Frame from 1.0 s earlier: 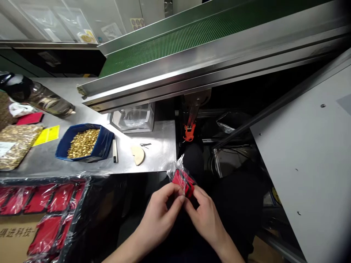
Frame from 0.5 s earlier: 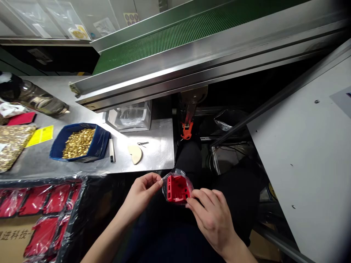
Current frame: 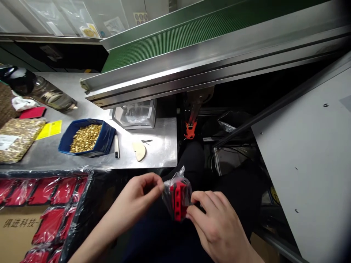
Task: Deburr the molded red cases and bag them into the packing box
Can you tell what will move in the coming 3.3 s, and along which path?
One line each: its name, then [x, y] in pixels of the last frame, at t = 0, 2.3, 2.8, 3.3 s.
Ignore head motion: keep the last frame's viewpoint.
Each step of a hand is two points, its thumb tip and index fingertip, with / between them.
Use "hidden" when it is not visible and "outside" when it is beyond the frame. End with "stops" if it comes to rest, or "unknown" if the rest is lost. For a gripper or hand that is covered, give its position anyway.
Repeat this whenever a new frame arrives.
pinch of small brass inserts: hidden hidden [74, 141] [92, 147]
left hand: [168, 187]/[163, 198] [58, 157]/[63, 158] [80, 136]/[78, 139] [89, 141]/[100, 139]

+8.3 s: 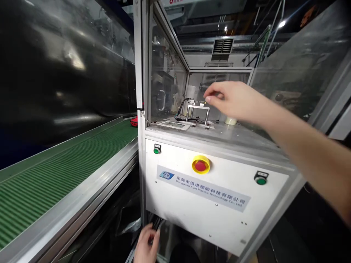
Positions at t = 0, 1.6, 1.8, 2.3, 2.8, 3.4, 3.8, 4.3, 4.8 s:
red and black molded case: [134, 122] [134, 122] [134, 122] [108, 128] [36, 144] outside hidden hidden hidden
right hand: [209, 98]/[210, 99] [107, 175]/[106, 173] [101, 140]/[103, 135] unknown

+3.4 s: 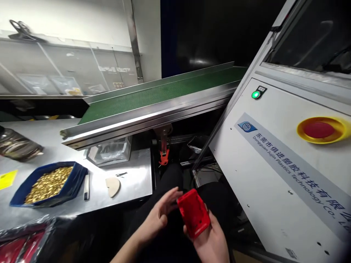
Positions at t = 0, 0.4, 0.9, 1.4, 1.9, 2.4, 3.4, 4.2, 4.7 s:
red and black molded case: [194, 213] [170, 225] [160, 249] [159, 248] [164, 247] [167, 247] [146, 246] [150, 242] [155, 240]
metal nail clipper: [121, 175] [121, 175] [121, 175] [121, 175] [121, 175] [121, 175] [121, 175] [151, 192] [152, 215]
left hand: [164, 214]/[176, 190] [165, 210]/[175, 202] [160, 224]/[174, 227] [159, 216]/[172, 224] [164, 214]/[174, 219] [167, 216]/[176, 222] [131, 226]/[156, 221] [138, 219]/[154, 220] [151, 216]/[163, 219]
right hand: [207, 209]/[199, 204] [188, 217]/[183, 221] [166, 200]/[162, 215] [167, 198]/[164, 210] [174, 198]/[171, 211] [178, 198]/[173, 208] [133, 180]/[131, 177] [151, 193]/[149, 191] [157, 219]/[151, 215]

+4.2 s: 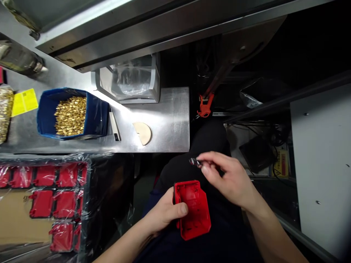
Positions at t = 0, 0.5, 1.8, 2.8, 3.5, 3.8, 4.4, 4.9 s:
red and black molded case: [192, 210] [205, 217] [208, 219] [207, 213] [208, 212] [208, 212] [207, 212] [205, 208]
metal nail clipper: [197, 163] [200, 194] [201, 192] [207, 200] [202, 200] [206, 198] [204, 197] [200, 199]
left hand: [188, 207]/[199, 191] [213, 218]/[217, 203] [213, 213]/[218, 206] [220, 236]/[215, 193] [221, 231]/[215, 193] [220, 232]/[213, 191] [222, 229]/[213, 191] [223, 229]/[211, 192]
right hand: [201, 167]/[195, 162] [210, 206]/[200, 195] [214, 202]/[202, 189] [210, 208]/[202, 200] [208, 207]/[200, 206] [212, 206]/[204, 197] [213, 203]/[204, 198] [204, 207]/[197, 202]

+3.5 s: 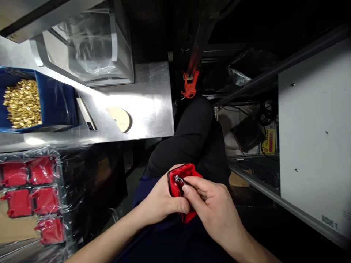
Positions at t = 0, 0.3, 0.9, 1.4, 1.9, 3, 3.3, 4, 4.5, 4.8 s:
red and black molded case: [184, 192] [184, 192] [183, 192] [181, 189] [181, 188] [164, 180] [170, 172] [190, 178] [190, 178] [188, 176]
metal nail clipper: [182, 182] [186, 179] [184, 178] [180, 181] [180, 181] [150, 107] stops
left hand: [191, 210]/[194, 174] [191, 211]/[193, 172] [192, 207]/[193, 172] [192, 207]/[190, 173] [191, 208]/[190, 173] [168, 173]/[165, 159] [163, 152]/[170, 152] [184, 166]/[195, 156] [182, 159]/[196, 161] [186, 158]/[194, 159]
right hand: [187, 187]/[179, 188] [190, 186]/[183, 179] [191, 183]/[183, 179] [182, 188]/[177, 184] [183, 187]/[176, 186] [164, 151]/[165, 154] [172, 194]/[178, 192] [190, 180]/[188, 187] [190, 176]/[184, 177] [186, 172]/[184, 178]

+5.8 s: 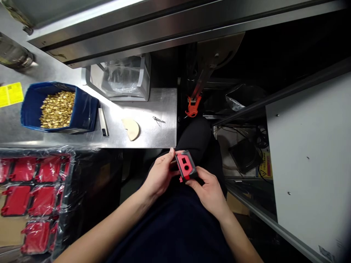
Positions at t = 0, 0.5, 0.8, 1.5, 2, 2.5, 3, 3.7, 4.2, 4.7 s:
red and black molded case: [185, 165] [183, 177] [189, 170] [174, 179] [136, 203] [157, 195] [171, 193] [171, 192] stops
cream half-round pad: [131, 129] [131, 129] [131, 129] [131, 129] [126, 126] [183, 168] [178, 194] [178, 193] stops
left hand: [176, 150]/[186, 154] [182, 158]/[190, 160] [189, 179]/[186, 150] [146, 156]/[160, 150] [125, 180]/[139, 173] [152, 169]/[169, 172] [171, 168]/[184, 175] [170, 166]/[183, 174] stops
right hand: [185, 181]/[185, 179] [180, 182]/[179, 179] [198, 163]/[190, 162] [184, 165]/[179, 168] [123, 134]/[131, 125] [175, 168]/[175, 162] [187, 204]/[178, 193] [183, 199]/[176, 192] [184, 199]/[179, 198] [184, 196]/[180, 195]

